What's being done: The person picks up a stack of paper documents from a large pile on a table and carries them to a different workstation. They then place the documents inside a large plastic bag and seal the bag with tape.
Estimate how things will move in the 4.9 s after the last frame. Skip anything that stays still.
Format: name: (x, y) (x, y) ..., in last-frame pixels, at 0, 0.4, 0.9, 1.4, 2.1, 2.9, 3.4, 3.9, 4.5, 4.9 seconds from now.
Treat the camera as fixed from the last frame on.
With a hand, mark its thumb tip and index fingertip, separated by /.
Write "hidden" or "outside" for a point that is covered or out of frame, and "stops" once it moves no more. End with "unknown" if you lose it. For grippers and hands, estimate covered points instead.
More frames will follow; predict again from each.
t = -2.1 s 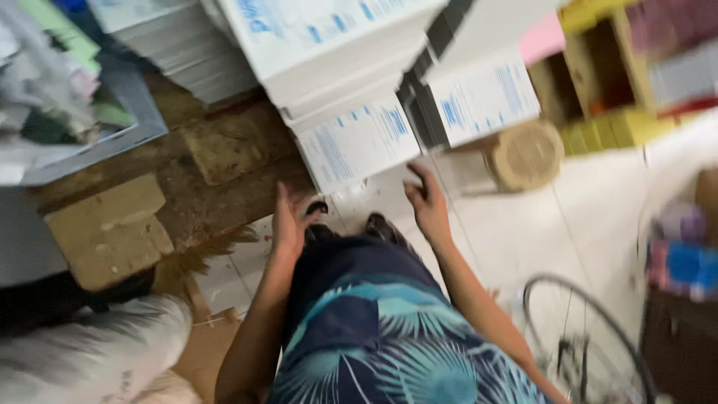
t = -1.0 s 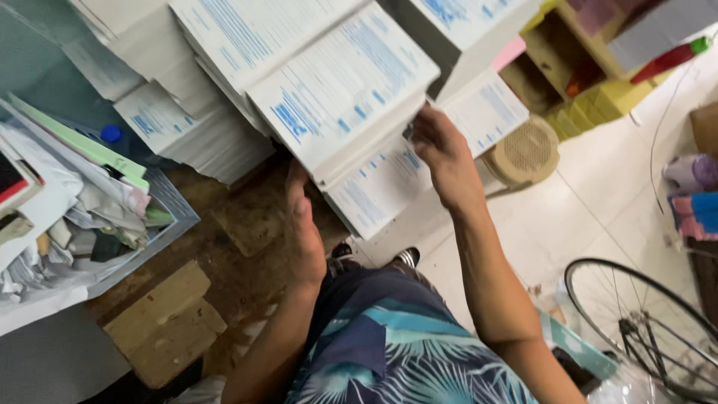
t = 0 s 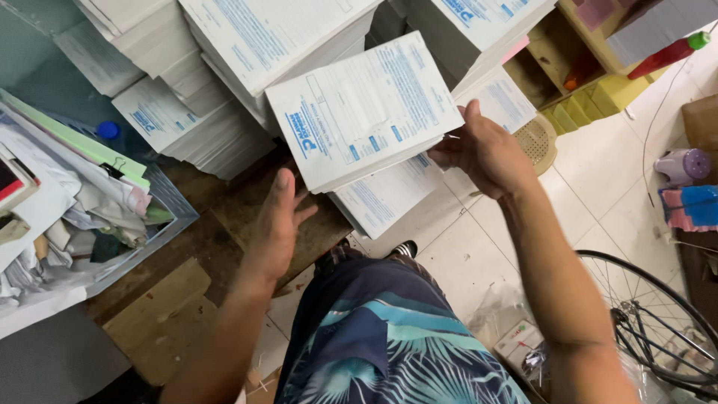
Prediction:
stack of white forms with blue print: (365, 110) (361, 114) (370, 101) (375, 86) (468, 212) (634, 393) outside outside outside outside
left hand: (288, 173)/(292, 155) (300, 144)/(290, 143) (336, 151)/(314, 141) (346, 152)/(308, 125) (412, 278)/(356, 174) (580, 380)/(560, 327) outside outside outside outside
right hand: (467, 97)/(427, 122) (484, 85)/(424, 120) (472, 87)/(428, 97) (479, 86)/(430, 85) (504, 212)/(473, 157) outside/(626, 398) outside outside outside outside

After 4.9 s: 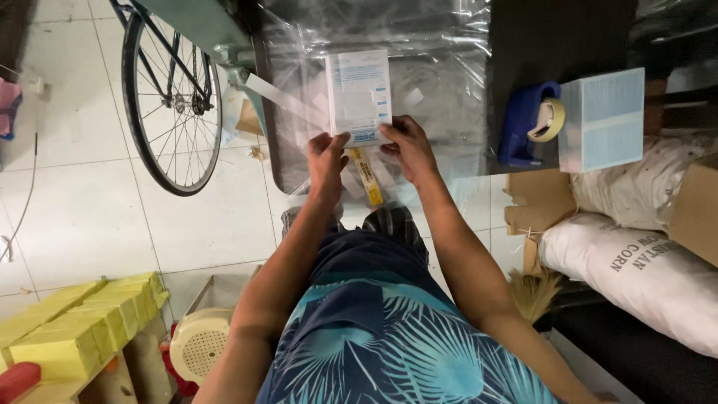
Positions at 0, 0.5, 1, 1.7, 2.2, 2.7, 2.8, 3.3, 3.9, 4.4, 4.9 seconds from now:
stack of white forms with blue print: (361, 98) (362, 92) (371, 93) (413, 100) (407, 95) (409, 96) (407, 99) (409, 95) (407, 97) (410, 96) (419, 97)
stack of white forms with blue print: hidden hidden (335, 97) (354, 100) (355, 102) (357, 100) (356, 103) (357, 99) (355, 102) stops
left hand: (348, 133)/(326, 136) (347, 129)/(321, 130) (358, 136)/(341, 113) (351, 127)/(328, 102) (344, 129)/(332, 103) (353, 124)/(333, 94) (354, 124)/(335, 93) (349, 102)/(351, 95) (341, 99)/(334, 101) (344, 113)/(334, 103) (350, 116)/(343, 109)
right hand: (378, 124)/(384, 122) (380, 118)/(388, 123) (391, 122)/(394, 120) (428, 129)/(430, 114) (423, 116)/(424, 104) (424, 115)/(425, 113) (426, 114)/(427, 113) (443, 104)/(445, 105) (424, 107)/(426, 98) (423, 100)/(426, 104) (436, 95)/(447, 85)

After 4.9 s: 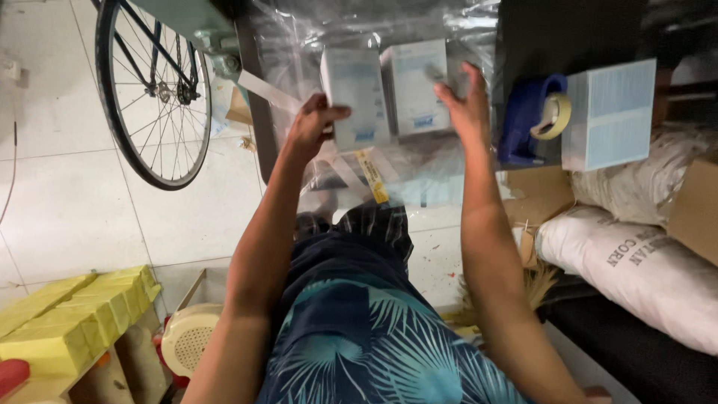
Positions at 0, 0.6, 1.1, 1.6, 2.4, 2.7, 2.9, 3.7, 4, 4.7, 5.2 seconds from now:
stack of white forms with blue print: (356, 98) (367, 95) (372, 96) (316, 156) (314, 115) (316, 130) (318, 135) (323, 151) (327, 122) stops
left hand: (347, 109)/(340, 100) (371, 111)/(338, 104) (373, 106)/(341, 92) (314, 167)/(300, 137) (304, 140)/(299, 100) (303, 165)/(296, 106) (289, 176)/(245, 83) (320, 165)/(295, 158) (306, 151)/(272, 103) stops
right hand: (440, 85)/(451, 73) (421, 149)/(426, 129) (405, 155)/(407, 137) (356, 160)/(360, 138) (338, 133)/(344, 78) (345, 151)/(347, 99) (359, 148)/(367, 98) (330, 149)/(363, 120) (358, 135)/(367, 95) (367, 137)/(367, 87) (363, 141)/(363, 89)

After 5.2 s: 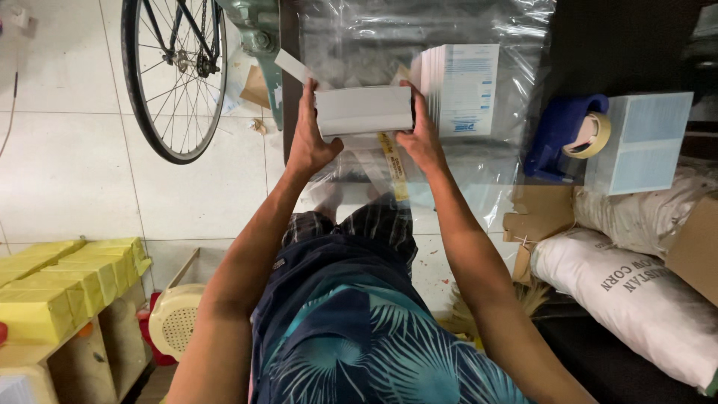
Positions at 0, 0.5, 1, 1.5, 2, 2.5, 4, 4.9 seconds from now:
stack of white forms with blue print: (363, 111) (364, 112) (369, 114) (378, 114) (377, 126) (382, 90) (400, 86) (407, 86)
left hand: (336, 140)/(310, 78) (335, 142)/(305, 85) (339, 145)/(318, 86) (385, 149)/(377, 75) (382, 122)/(359, 101) (379, 130)/(356, 86) (385, 92)/(378, 83) (391, 94)/(387, 89)
right hand: (398, 134)/(407, 80) (393, 130)/(414, 79) (396, 133)/(409, 86) (396, 137)/(401, 93) (373, 139)/(406, 91) (373, 135)/(412, 87) (516, 100)/(537, 79) (470, 81)/(468, 83)

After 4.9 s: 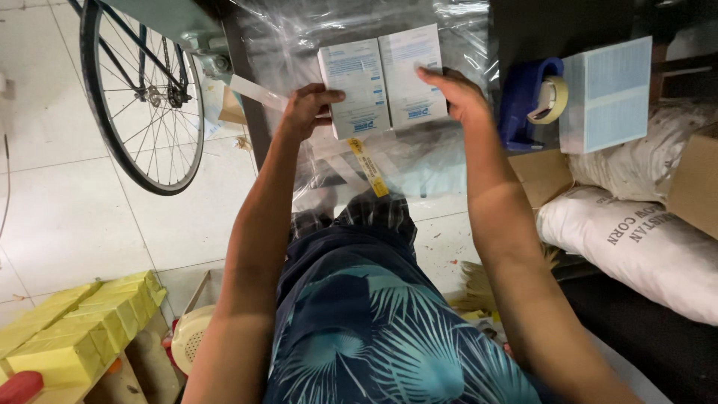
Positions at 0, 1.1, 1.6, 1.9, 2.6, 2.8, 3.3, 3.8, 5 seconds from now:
stack of white forms with blue print: (414, 75) (404, 84) (464, 106) (495, 145) (456, 94) (458, 87) (467, 114) (476, 106) (412, 82)
left hand: (344, 97)/(342, 92) (338, 99)/(330, 97) (338, 91)/(290, 77) (427, 112)/(391, 88) (435, 124)/(408, 74) (431, 123)/(410, 70) (442, 140)/(419, 89) (458, 127)/(440, 93) (339, 114)/(327, 91)
right hand: (416, 71)/(419, 72) (403, 86)/(418, 75) (467, 120)/(466, 113) (489, 145)/(484, 141) (459, 118)/(469, 77) (466, 111)/(481, 62) (467, 124)/(481, 78) (478, 124)/(481, 86) (424, 83)/(415, 74)

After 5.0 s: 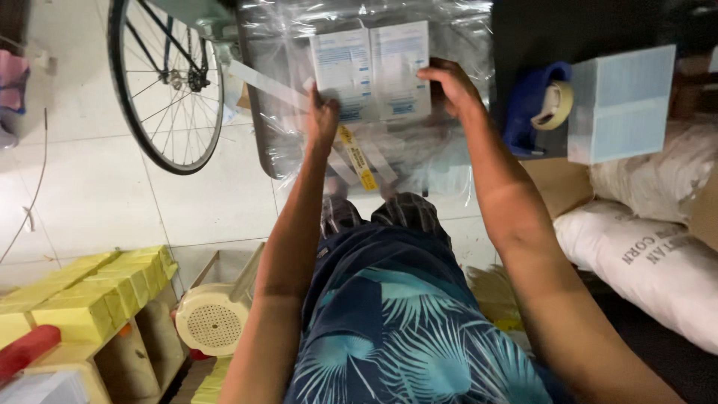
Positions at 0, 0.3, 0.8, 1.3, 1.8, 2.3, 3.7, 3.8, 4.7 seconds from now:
left hand: (332, 102)/(324, 78) (329, 98)/(328, 85) (333, 96)/(319, 79) (324, 91)/(316, 81) (337, 97)/(325, 87) (329, 188)/(308, 150) (266, 178)/(261, 183) (267, 175)/(259, 180) (279, 203)/(276, 205)
right hand: (417, 75)/(411, 65) (415, 61)/(415, 68) (405, 74)/(416, 72) (411, 66)/(419, 69) (413, 78)/(422, 79) (414, 187)/(418, 153) (441, 191)/(440, 158) (452, 173)/(450, 158) (428, 151)/(427, 153)

